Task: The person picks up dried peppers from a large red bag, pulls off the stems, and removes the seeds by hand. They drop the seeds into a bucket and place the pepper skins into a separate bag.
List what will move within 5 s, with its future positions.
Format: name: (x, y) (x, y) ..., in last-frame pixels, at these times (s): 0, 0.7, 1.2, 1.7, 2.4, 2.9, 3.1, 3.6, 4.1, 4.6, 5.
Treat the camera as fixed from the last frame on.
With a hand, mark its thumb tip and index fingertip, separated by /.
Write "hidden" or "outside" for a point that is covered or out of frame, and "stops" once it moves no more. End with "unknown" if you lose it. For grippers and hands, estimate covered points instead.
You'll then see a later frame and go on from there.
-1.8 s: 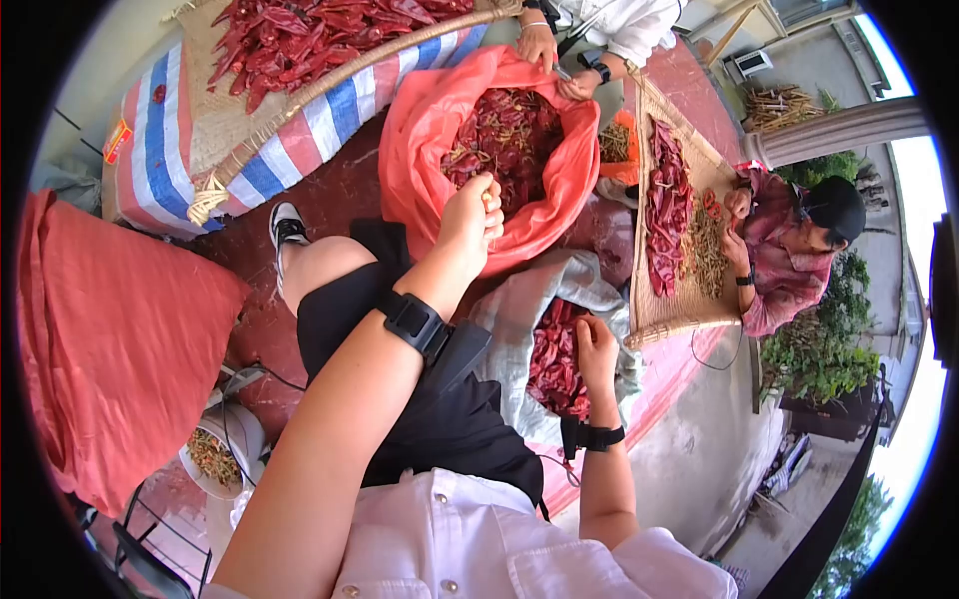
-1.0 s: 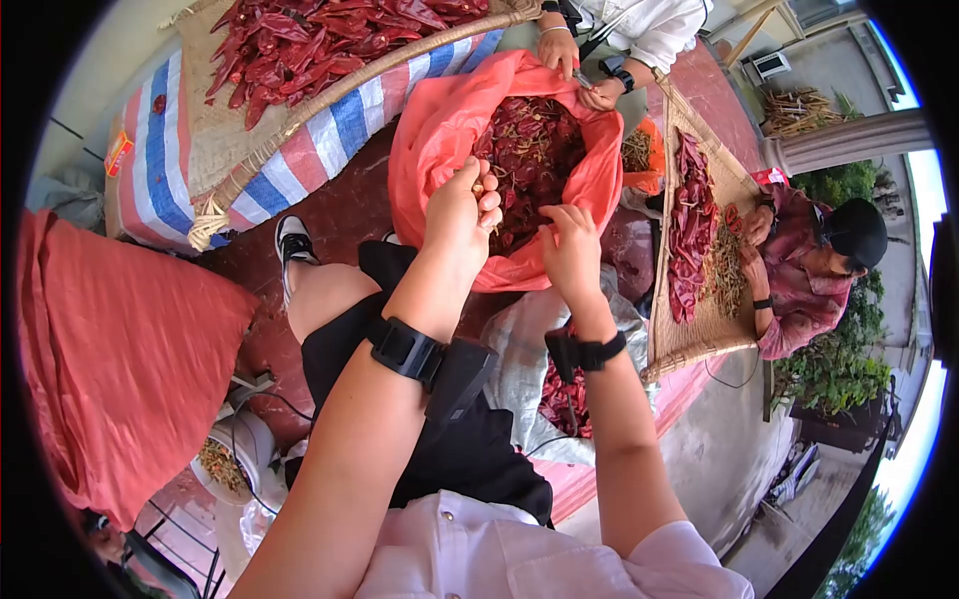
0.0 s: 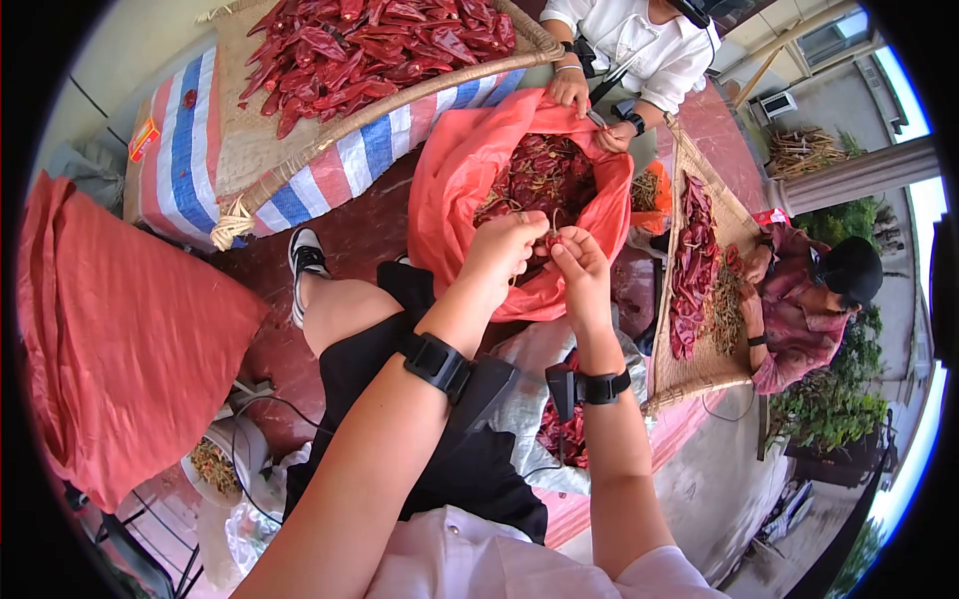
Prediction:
handful of pepper stems: (517, 270) (534, 259) (536, 271) (538, 283) (519, 263) (488, 229) (482, 218) (472, 207) (479, 212) hidden hidden
dried red pepper: (551, 244) (568, 273) (578, 302) (574, 295) hidden hidden hidden hidden hidden hidden hidden
dried red pepper: hidden hidden hidden hidden hidden hidden hidden hidden hidden (587, 230) (572, 246)
left hand: (539, 217)/(542, 216) (564, 260)/(556, 270) (578, 270)/(569, 276) (559, 251)/(557, 270) (525, 242)/(530, 245) (480, 200)/(490, 207) (471, 187)/(482, 192) (452, 178)/(466, 180) (466, 186)/(477, 187) (533, 233)/(521, 223) (546, 236)/(550, 231)
right hand: (559, 244)/(560, 236) (575, 281)/(576, 267) (586, 277)/(577, 286) (588, 286)/(562, 276) (623, 411)/(605, 411) (567, 280)/(574, 262) (537, 253)/(534, 239) (492, 235)/(489, 213) (531, 249)/(537, 243) (584, 230)/(580, 223) (570, 248)/(570, 240)

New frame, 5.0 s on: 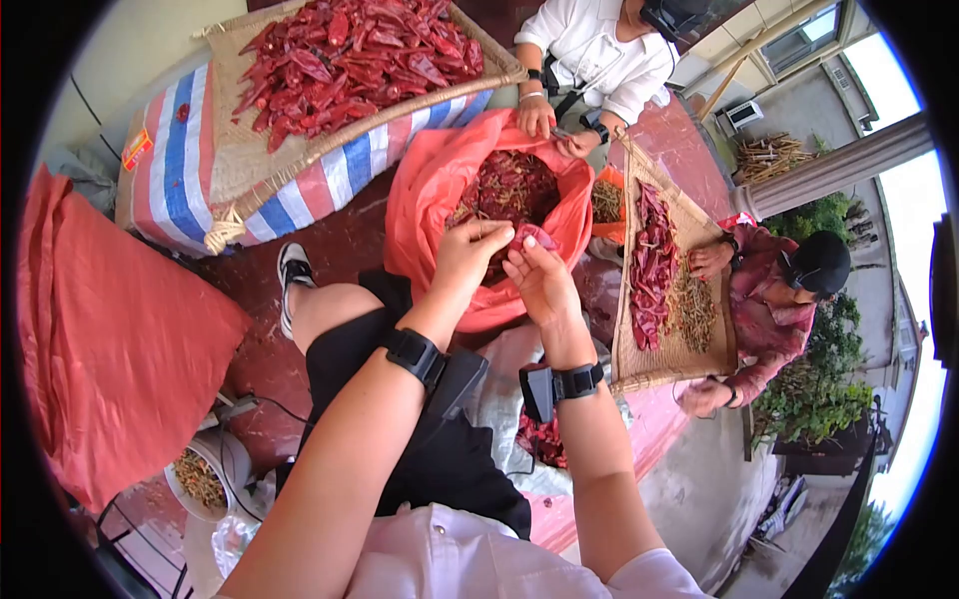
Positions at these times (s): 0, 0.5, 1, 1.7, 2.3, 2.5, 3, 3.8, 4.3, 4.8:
handful of pepper stems: hidden hidden hidden hidden hidden hidden hidden (462, 239) (437, 198) (451, 192)
dried red pepper: (532, 240) (525, 258) (526, 262) (527, 271) (522, 266) (522, 265) (530, 269) hidden hidden hidden
left hand: (508, 230)/(511, 227) (519, 244)/(517, 244) (515, 247)/(511, 249) (518, 247)/(521, 257) (516, 241)/(511, 254) (511, 237)/(509, 247) (526, 241)/(515, 246) (457, 213)/(459, 219) (423, 170)/(436, 173) (436, 162)/(447, 167)
right hand: (530, 242)/(530, 235) (513, 261)/(525, 237) (519, 255)/(522, 265) (517, 273)/(524, 263) (508, 268)/(530, 252) (513, 263)/(522, 258) (522, 261)/(519, 268) (576, 399)/(587, 392) (482, 241)/(487, 225) (445, 205)/(452, 191)

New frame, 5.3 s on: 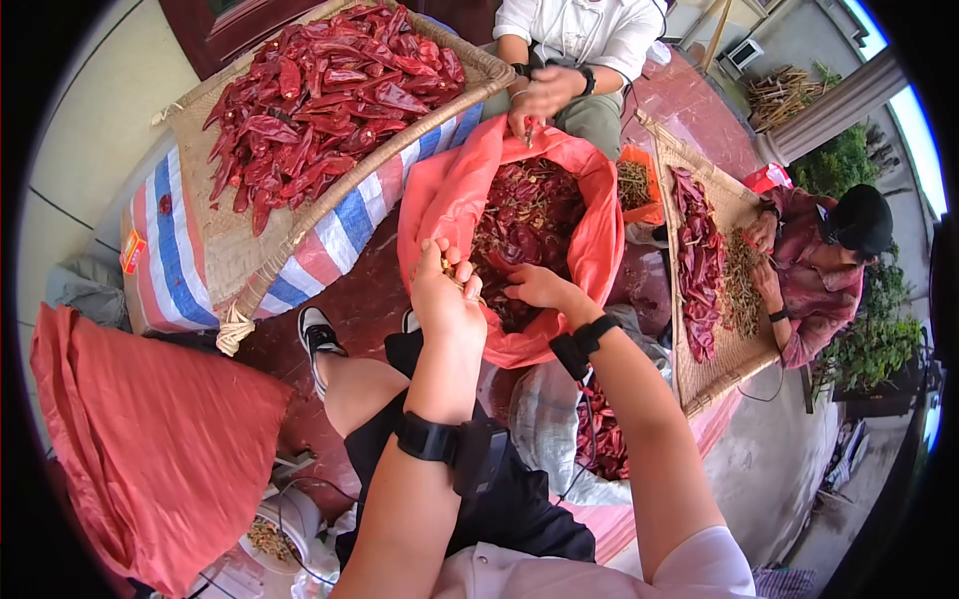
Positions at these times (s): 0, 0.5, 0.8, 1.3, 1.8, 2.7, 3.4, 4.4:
handful of pepper stems: (450, 268) (472, 286) hidden hidden hidden hidden (503, 290) hidden
dried red pepper: hidden (528, 279) (533, 284) (540, 282) (537, 291) (542, 307) (546, 297) (542, 306)
left hand: (424, 240)/(441, 244) (456, 261)/(468, 261) (470, 263)/(475, 260) (527, 275)/(530, 270) (517, 264)/(513, 266) (522, 269)/(527, 275) (542, 275)/(540, 263) (534, 303)/(526, 309)
right hand: (507, 291)/(511, 276) (547, 286)/(546, 283) (545, 291)/(548, 283) (557, 279)/(541, 267) (543, 281)/(534, 266) (540, 281)/(520, 285) (547, 278)/(531, 279) (553, 311)/(552, 310)

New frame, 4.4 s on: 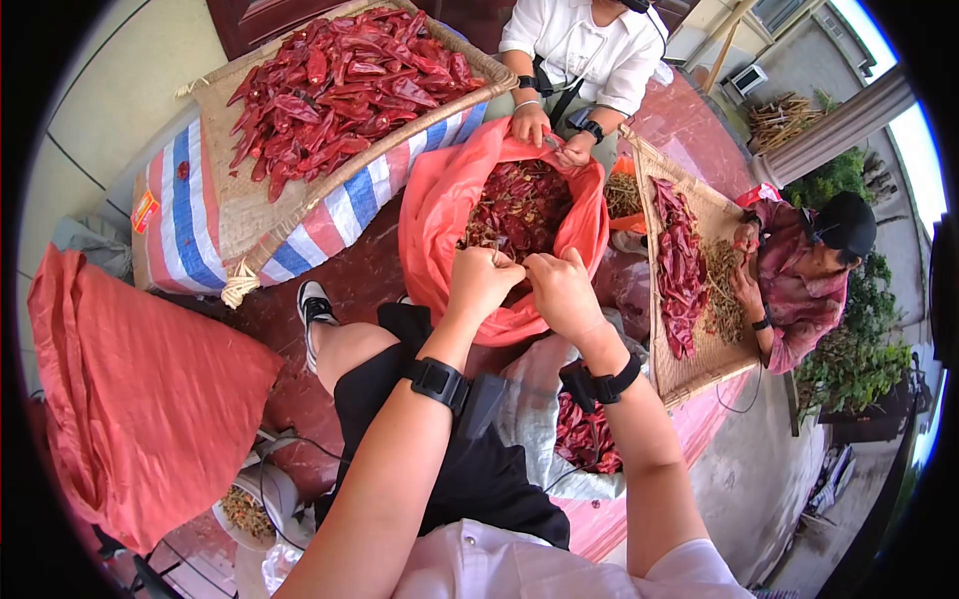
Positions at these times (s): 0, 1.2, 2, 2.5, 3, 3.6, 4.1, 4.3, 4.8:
dried red pepper: (526, 271) (536, 297) (542, 294) (550, 282) (547, 286) (536, 283) (550, 284) (551, 289) (558, 299)
left hand: (518, 268)/(512, 275) (530, 288)/(527, 303) (527, 275)/(522, 293) (534, 265)/(546, 270) (543, 271)/(545, 270) (527, 268)/(523, 270) (538, 273)/(541, 268) (542, 281)/(542, 275) (544, 286)/(542, 290)
right hand: (535, 276)/(534, 274) (548, 298)/(545, 299) (548, 281)/(537, 291) (560, 274)/(548, 281) (554, 278)/(542, 285) (544, 274)/(544, 276) (553, 275)/(548, 286) (554, 284)/(549, 294) (559, 292)/(556, 302)

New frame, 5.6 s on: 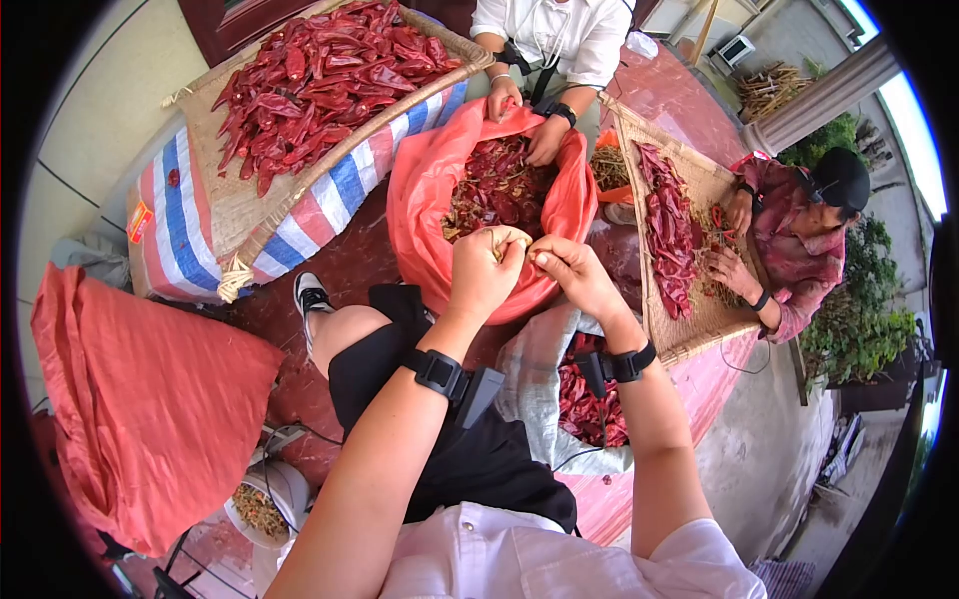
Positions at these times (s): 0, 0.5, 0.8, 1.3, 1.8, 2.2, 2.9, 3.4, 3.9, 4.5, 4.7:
handful of pepper stems: (499, 252) (496, 257) (499, 260) hidden hidden hidden (483, 255) (454, 231) (455, 225) (494, 266) (490, 270)
dried red pepper: hidden hidden hidden hidden hidden hidden hidden hidden hidden (573, 285) (587, 318)
left hand: (520, 242)/(526, 240) (502, 239)/(506, 250) (508, 244)/(519, 249) (525, 241)/(528, 252) (522, 259)/(515, 267) (509, 252)/(503, 259) (492, 234)/(493, 244) (459, 206)/(463, 217) (465, 208)/(467, 201) (511, 231)/(506, 240) (508, 241)/(504, 246)
right hand: (537, 256)/(530, 259) (543, 251)/(533, 252) (545, 248)/(538, 242) (551, 252)/(545, 242) (541, 269)/(540, 266) (529, 257)/(527, 253) (632, 384)/(627, 383) (551, 295)/(551, 278) (502, 242)/(501, 237) (575, 303)/(572, 295) (592, 336)/(589, 326)

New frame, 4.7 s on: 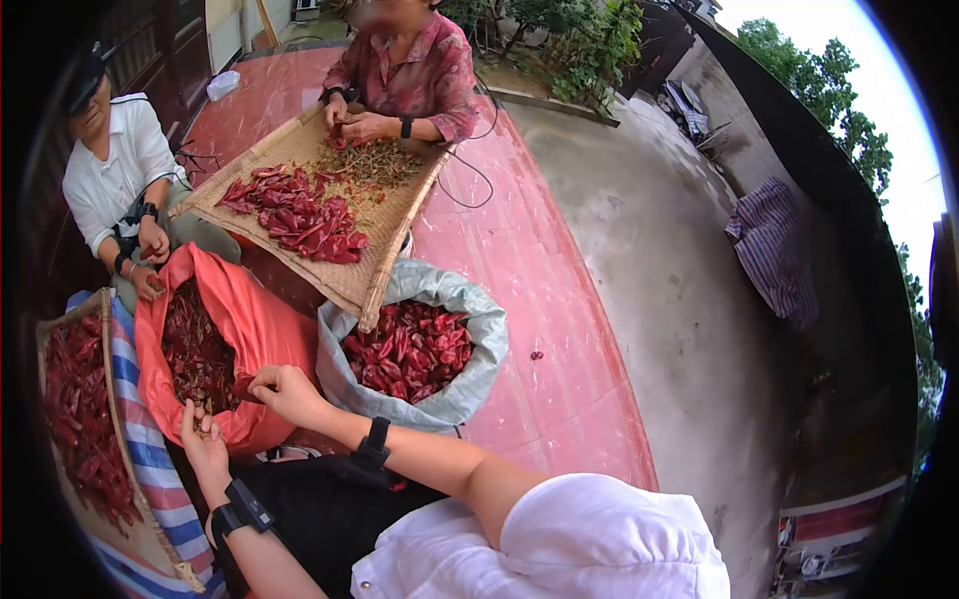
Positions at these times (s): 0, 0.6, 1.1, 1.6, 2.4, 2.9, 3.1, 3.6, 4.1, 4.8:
handful of pepper stems: (201, 427) (204, 425) (204, 424) (205, 423) (204, 422) (203, 425) (203, 425) (211, 426) (221, 416) hidden
dried red pepper: (244, 388) (252, 377) (245, 383) (246, 385) (248, 380) (248, 379) (248, 378) (249, 388) (242, 396) (225, 400)
left hand: (186, 403)/(190, 407) (189, 404)/(194, 408) (188, 406)/(193, 412) (188, 405)/(193, 411) (188, 405)/(193, 412) (188, 407)/(192, 412) (188, 407)/(191, 412) (196, 403)/(198, 410) (215, 398)/(214, 394) (212, 401)/(211, 400)
right hand: (259, 391)/(254, 387) (265, 382)/(261, 379) (258, 387)/(254, 384) (260, 388)/(255, 385) (261, 384)/(257, 379) (264, 384)/(260, 380) (262, 383)/(258, 379) (260, 389)/(255, 386) (255, 398)/(250, 394) (239, 401)/(236, 399)

